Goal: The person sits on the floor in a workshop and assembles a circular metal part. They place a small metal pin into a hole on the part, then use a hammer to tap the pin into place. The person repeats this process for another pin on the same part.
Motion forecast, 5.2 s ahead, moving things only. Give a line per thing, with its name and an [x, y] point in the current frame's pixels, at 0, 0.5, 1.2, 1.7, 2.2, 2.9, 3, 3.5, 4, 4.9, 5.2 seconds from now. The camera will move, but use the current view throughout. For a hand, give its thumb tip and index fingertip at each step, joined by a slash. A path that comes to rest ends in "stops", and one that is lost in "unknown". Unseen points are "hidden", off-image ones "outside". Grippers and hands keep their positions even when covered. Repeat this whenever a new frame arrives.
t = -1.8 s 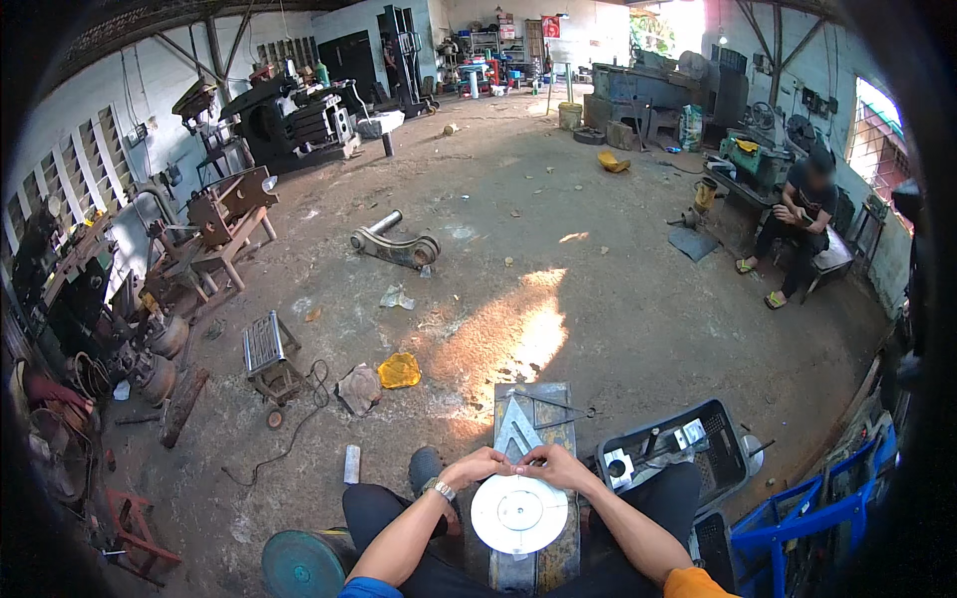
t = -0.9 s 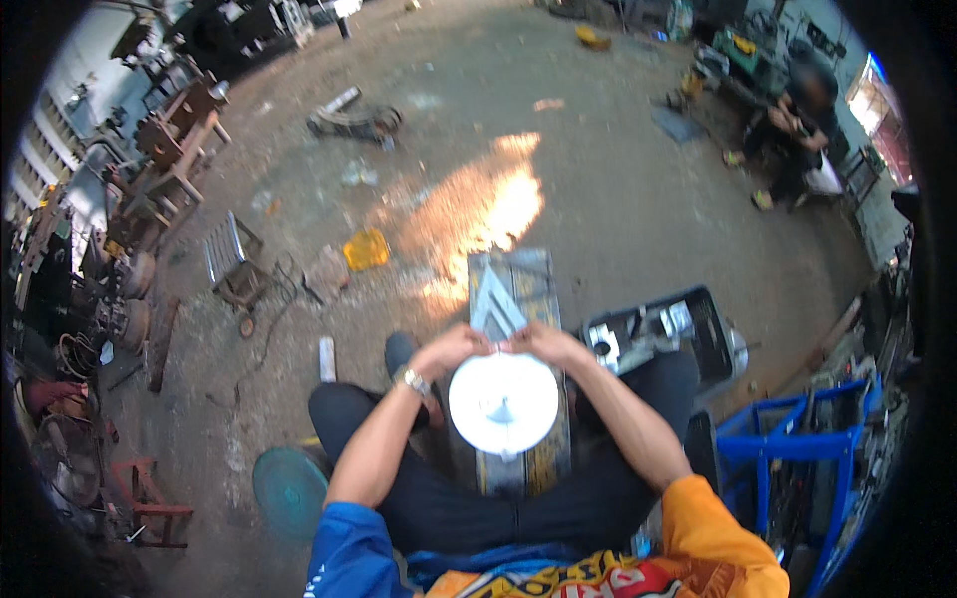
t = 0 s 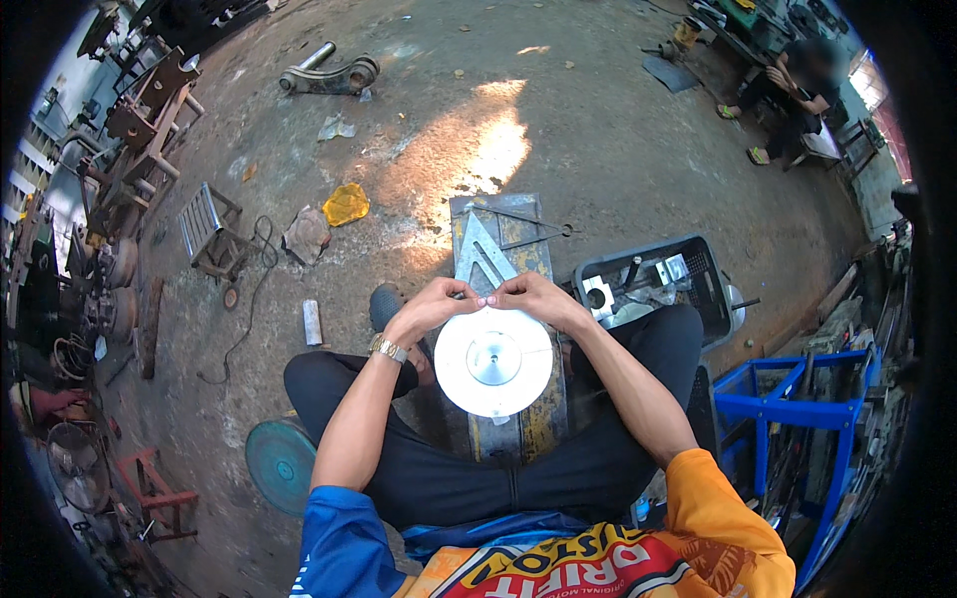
right hand: [492, 302]/[496, 310] [491, 300]/[493, 308] [489, 301]/[491, 303] [491, 299]/[495, 302] [516, 360]/[513, 348] [514, 422]/[516, 420] [512, 422]/[516, 419] [505, 416]/[517, 416] [502, 413]/[511, 414] stops

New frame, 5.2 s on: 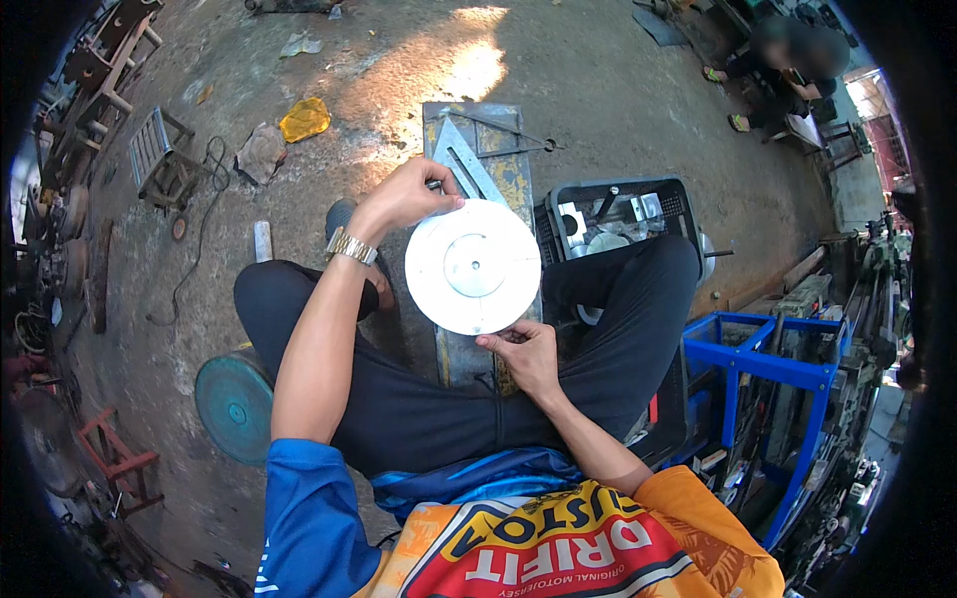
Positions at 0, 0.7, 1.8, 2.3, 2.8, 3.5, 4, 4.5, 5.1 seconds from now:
left hand: [461, 206]/[449, 206] [458, 206]/[449, 207] [444, 198]/[436, 196] [424, 192]/[417, 192] [415, 194]/[407, 192] [416, 186]/[406, 188] [425, 184]/[413, 189] [430, 179]/[418, 181] [447, 191]/[445, 187]
right hand: [479, 342]/[484, 335] [469, 355]/[474, 343] [453, 202]/[459, 195] [444, 207]/[457, 205] [445, 190]/[457, 196] [475, 194]/[479, 195] [499, 205]/[497, 194] [541, 174]/[553, 190] [549, 168]/[567, 193]

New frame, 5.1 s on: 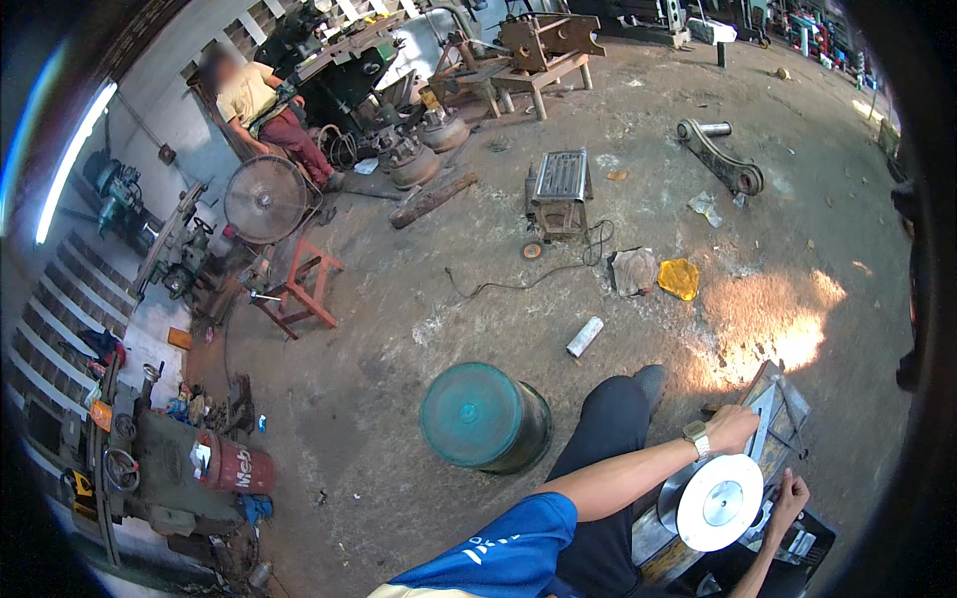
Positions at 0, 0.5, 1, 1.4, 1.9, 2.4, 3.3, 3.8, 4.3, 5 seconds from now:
left hand: [740, 437]/[741, 433] [734, 440]/[737, 434] [731, 430]/[736, 428] [735, 426]/[746, 423] [742, 438]/[739, 440] [741, 457]/[731, 453] [741, 457]/[731, 453] [739, 460]/[727, 455] [740, 458]/[729, 456] [739, 457]/[735, 451]
right hand: [792, 470]/[785, 495] [785, 467]/[780, 476] [793, 462]/[789, 464] [796, 467]/[793, 471] [782, 470]/[773, 477] [746, 465]/[745, 463] [758, 464]/[751, 461] [745, 467]/[738, 467] stops

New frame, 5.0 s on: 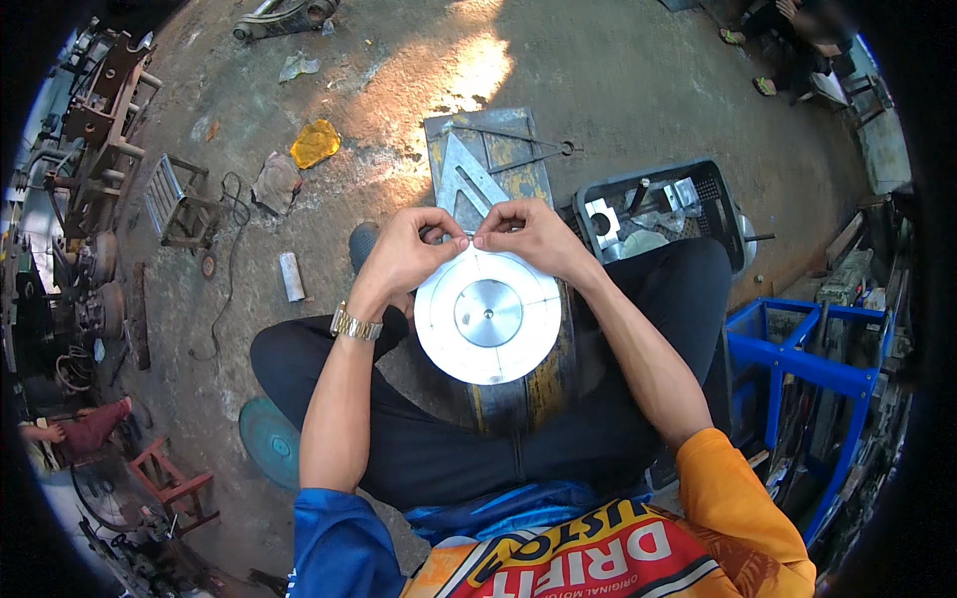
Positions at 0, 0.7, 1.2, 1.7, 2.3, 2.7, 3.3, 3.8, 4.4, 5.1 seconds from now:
right hand: [479, 243]/[482, 243] [481, 241]/[482, 238] [479, 242]/[481, 237] [480, 241]/[485, 241] [477, 242]/[482, 242] [522, 269]/[520, 254] [510, 387]/[498, 382] [506, 385]/[500, 378] [521, 414]/[513, 400] [498, 371]/[497, 373]

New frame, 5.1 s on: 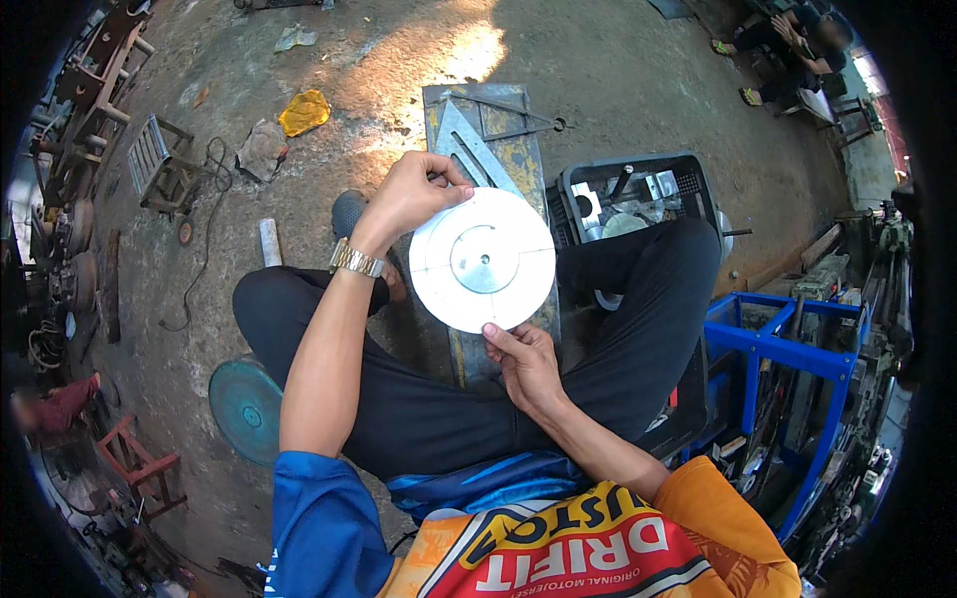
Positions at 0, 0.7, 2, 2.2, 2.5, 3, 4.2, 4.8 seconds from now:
right hand: [489, 326]/[486, 330] [493, 328]/[480, 335] [486, 328]/[481, 334] [484, 326]/[479, 335] [485, 323]/[480, 334] [499, 325]/[469, 341] [666, 228]/[692, 213] [664, 230]/[690, 214]

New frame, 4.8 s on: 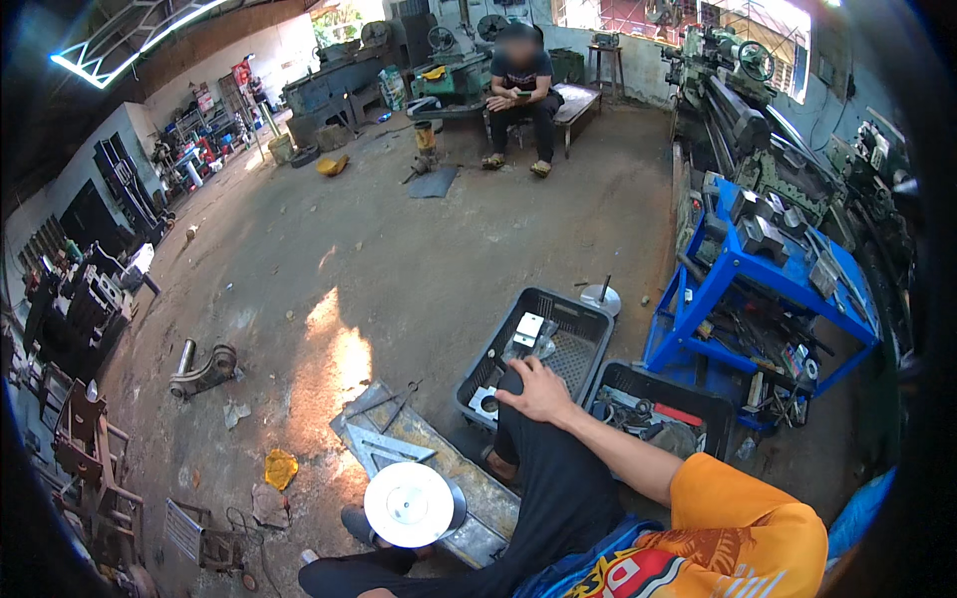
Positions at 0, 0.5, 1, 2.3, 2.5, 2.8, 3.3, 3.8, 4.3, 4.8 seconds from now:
right hand: [499, 395]/[513, 363] [499, 395]/[512, 363] [494, 401]/[507, 369] [501, 432]/[502, 382] [502, 432]/[502, 382] [505, 443]/[501, 392] unknown

